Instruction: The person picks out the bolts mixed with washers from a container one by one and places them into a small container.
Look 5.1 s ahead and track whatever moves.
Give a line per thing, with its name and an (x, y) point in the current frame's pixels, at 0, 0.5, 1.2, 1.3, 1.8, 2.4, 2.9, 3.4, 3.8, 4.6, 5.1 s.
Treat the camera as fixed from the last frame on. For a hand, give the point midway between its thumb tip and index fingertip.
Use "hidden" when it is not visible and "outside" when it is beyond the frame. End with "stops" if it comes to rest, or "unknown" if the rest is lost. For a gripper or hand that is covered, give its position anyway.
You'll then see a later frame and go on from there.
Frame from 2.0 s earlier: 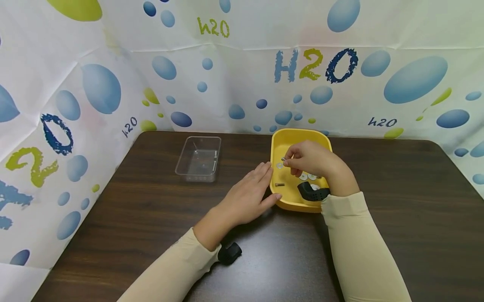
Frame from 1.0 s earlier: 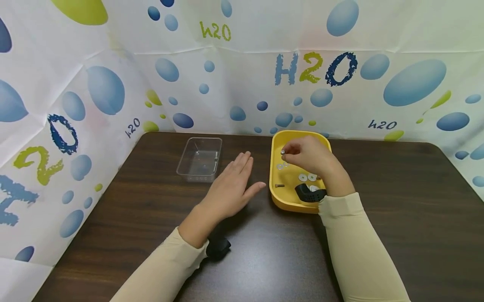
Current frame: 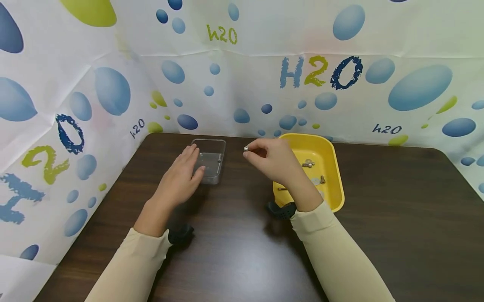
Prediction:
silver bolt: (247, 148) (211, 150) (204, 165) (204, 166) (203, 170) (203, 170) (202, 171) (202, 163) (201, 156) stops
right hand: (239, 153) (204, 155) (197, 168) (198, 168) (197, 171) (197, 172) (198, 172) (198, 173) (198, 173) (200, 170) (211, 156)

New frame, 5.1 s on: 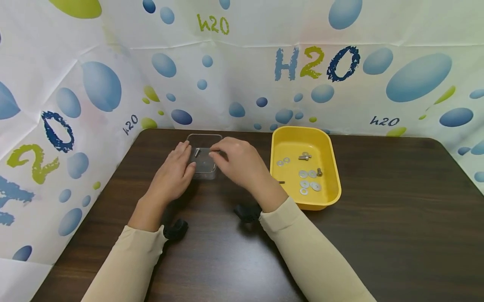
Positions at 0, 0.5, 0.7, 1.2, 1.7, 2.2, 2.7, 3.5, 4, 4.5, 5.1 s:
dark bolt: (281, 182) (281, 182) (281, 182) (281, 182) (281, 182) (281, 182) (277, 182) (285, 155) (279, 151) (272, 149) (270, 143)
left hand: (187, 154) (209, 156) (218, 160) (257, 172) (273, 179) unknown
right hand: (205, 153) (246, 141) (265, 145) (275, 171) (275, 167) (280, 183) (278, 185) (279, 160) (273, 154) (266, 153) (264, 147)

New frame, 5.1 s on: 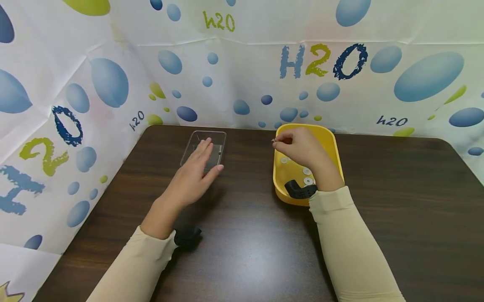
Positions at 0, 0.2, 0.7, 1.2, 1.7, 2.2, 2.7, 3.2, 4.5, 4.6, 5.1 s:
dark bolt: (274, 141) (276, 138) (269, 138) (224, 144) (205, 156) (202, 161) (202, 163) (202, 165) (198, 156) stops
left hand: (212, 155) (199, 153) (184, 153) stops
right hand: (268, 145) (270, 142) (264, 141) (219, 149) (199, 159) (197, 163) (197, 164) (198, 166) (201, 160) (206, 157) (262, 144)

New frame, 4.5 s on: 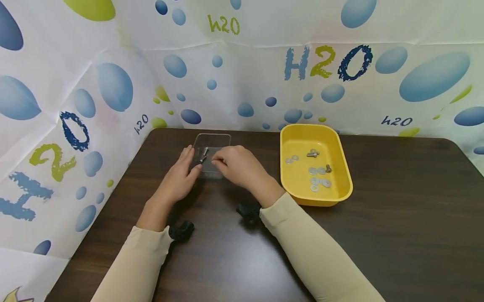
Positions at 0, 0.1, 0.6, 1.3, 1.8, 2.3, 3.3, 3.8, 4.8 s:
silver hex bolt: hidden hidden hidden (311, 155) (311, 155) (308, 157) (300, 162) (301, 162) (277, 135)
left hand: (192, 156) (192, 156) (236, 153) (284, 176) (284, 176) (283, 176) (283, 175) (283, 175) (241, 154)
right hand: (207, 162) (213, 160) (269, 146) (308, 151) (309, 156) (300, 154) (294, 163) (299, 166) (272, 138)

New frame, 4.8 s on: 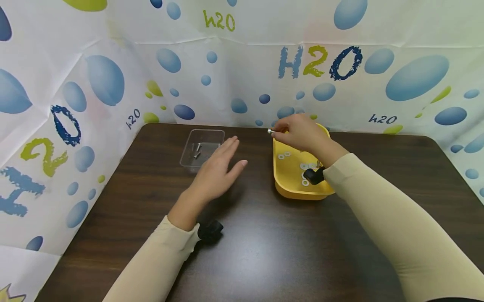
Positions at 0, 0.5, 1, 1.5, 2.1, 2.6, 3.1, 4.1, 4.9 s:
silver hex bolt: (271, 132) (231, 134) (203, 149) (204, 161) (205, 163) (203, 156) (200, 150) stops
left hand: (237, 151) (191, 152) (182, 152) (183, 153) unknown
right hand: (266, 135) (227, 138) (201, 152) (201, 162) (202, 164) (201, 165) (200, 164) (239, 146) (292, 136)

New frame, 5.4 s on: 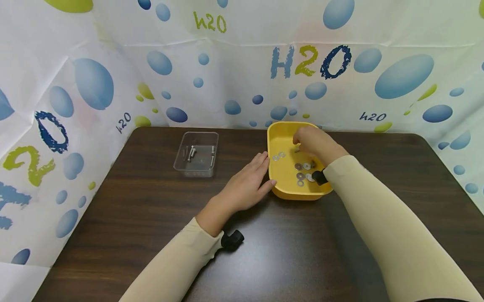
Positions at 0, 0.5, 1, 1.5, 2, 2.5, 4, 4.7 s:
thin silver bolt: (297, 150) (293, 151) (289, 152) (285, 152) (285, 151) (285, 149) (219, 139) (197, 161)
right hand: (291, 145) (291, 151) (287, 150) (281, 152) (284, 157) (281, 150) (216, 142) (193, 163)

